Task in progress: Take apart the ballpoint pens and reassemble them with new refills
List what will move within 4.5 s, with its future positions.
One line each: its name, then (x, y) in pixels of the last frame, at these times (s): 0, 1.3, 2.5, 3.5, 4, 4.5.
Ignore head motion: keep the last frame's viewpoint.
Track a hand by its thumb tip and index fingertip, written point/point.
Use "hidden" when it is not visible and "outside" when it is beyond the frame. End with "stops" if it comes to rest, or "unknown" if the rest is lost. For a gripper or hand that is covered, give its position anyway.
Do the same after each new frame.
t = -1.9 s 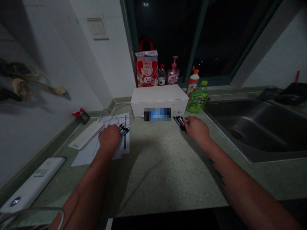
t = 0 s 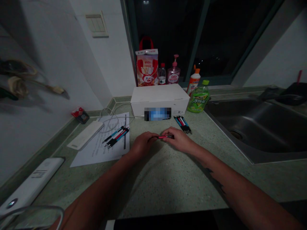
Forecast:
red ballpoint pen (barrel): (162, 137) (165, 137) (173, 135) (168, 136) stops
black pen grip section: (153, 137) (154, 138) (147, 136) (152, 139) stops
thin white pen refill: hidden hidden (154, 133) (160, 137) (163, 138) (163, 137)
left hand: (155, 138)/(159, 138) (155, 138)/(159, 137) (148, 135)/(149, 136) (155, 140)/(157, 135) (153, 140)/(155, 141) (153, 139)/(154, 141)
right hand: (163, 139)/(161, 137) (162, 138)/(161, 138) (174, 134)/(169, 136) (165, 136)/(165, 137) (167, 136)/(167, 138) (172, 134)/(170, 136)

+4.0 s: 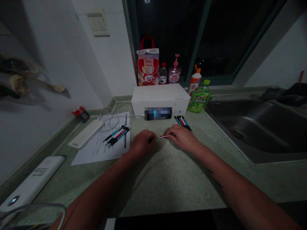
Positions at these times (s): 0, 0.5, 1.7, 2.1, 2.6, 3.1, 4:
black pen grip section: (151, 139) (151, 139) (151, 137) (155, 136) (159, 135) (162, 134) (165, 139)
thin white pen refill: (163, 137) (163, 136) (161, 143) stops
right hand: (167, 135)/(167, 137) (172, 133)/(171, 135) (163, 143)/(163, 137) (161, 139)/(162, 139) (164, 133)/(165, 138) (161, 138)/(161, 133) (162, 143)/(161, 141)

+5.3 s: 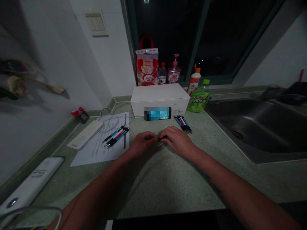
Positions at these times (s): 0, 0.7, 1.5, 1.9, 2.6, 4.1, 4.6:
black pen grip section: (161, 137) (160, 134) (159, 136) (162, 136) (163, 137) (168, 151) (168, 151)
right hand: (162, 140)/(161, 139) (162, 138)/(160, 135) (162, 136)/(161, 138) (162, 138)/(161, 134) (161, 140)/(161, 136) (167, 139)/(168, 141) (165, 140)/(165, 141)

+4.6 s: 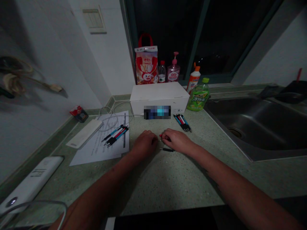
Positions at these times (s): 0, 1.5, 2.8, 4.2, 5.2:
red ballpoint pen (barrel): (166, 137) (163, 137) (169, 134) (168, 133) (169, 131)
black pen grip section: (168, 149) (168, 149) (168, 149) (168, 150) (150, 130)
thin white pen refill: (159, 137) (158, 138) (153, 136) (160, 132) (160, 131)
left hand: (155, 140)/(156, 142) (156, 137)/(157, 139) (142, 135)/(142, 138) (165, 149)/(166, 145) (148, 131)/(150, 132)
right hand: (164, 139)/(165, 140) (167, 136)/(166, 137) (171, 133)/(171, 133) (165, 133)/(164, 133) (166, 132)/(165, 132)

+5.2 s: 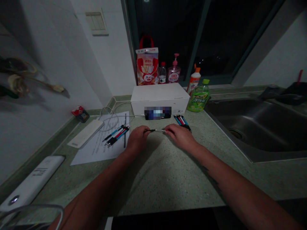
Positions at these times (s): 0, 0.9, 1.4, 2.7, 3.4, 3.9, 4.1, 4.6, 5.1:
red ballpoint pen (barrel): (169, 132) (171, 131) (171, 131) (164, 136) stops
black pen grip section: (151, 130) (151, 131) (151, 131) (154, 136) (155, 135) stops
left hand: (148, 131)/(150, 132) (148, 132)/(149, 131) (148, 131)/(150, 131) (155, 137)/(156, 136) (155, 137)/(156, 132) (154, 135)/(154, 133) stops
right hand: (166, 132)/(165, 132) (168, 131)/(166, 131) (168, 132)/(166, 132) (163, 139)/(162, 137) (162, 136)/(161, 137) stops

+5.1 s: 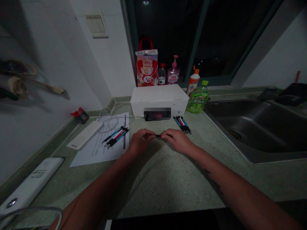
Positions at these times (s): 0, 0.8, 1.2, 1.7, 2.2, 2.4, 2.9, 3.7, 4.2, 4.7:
red ballpoint pen (barrel): (164, 136) (166, 132) (166, 131) (187, 117) (188, 123) (189, 122) (189, 123) stops
black pen grip section: (157, 135) (161, 140) (160, 139) hidden hidden hidden hidden (192, 130) stops
blue ballpoint pen with black grip: (118, 139) (118, 139) (118, 139) (118, 139) (122, 137) (123, 136) (127, 135) (156, 135) (158, 138) (158, 137)
left hand: (153, 136)/(154, 135) (160, 145)/(159, 145) (160, 144)/(158, 143) (149, 135)/(150, 133) (125, 127)/(125, 126) (121, 131)/(119, 133) (125, 137)/(125, 136) (150, 134)/(151, 133) (153, 136)/(154, 139) (153, 136)/(155, 138)
right hand: (162, 136)/(161, 138) (168, 124)/(169, 119) (166, 126)/(168, 117) (188, 119)/(186, 117) (188, 123)/(187, 121) (188, 123)/(188, 120) (180, 124)/(179, 121) (164, 136)/(162, 139) (162, 138)/(161, 140) (162, 137)/(161, 141)

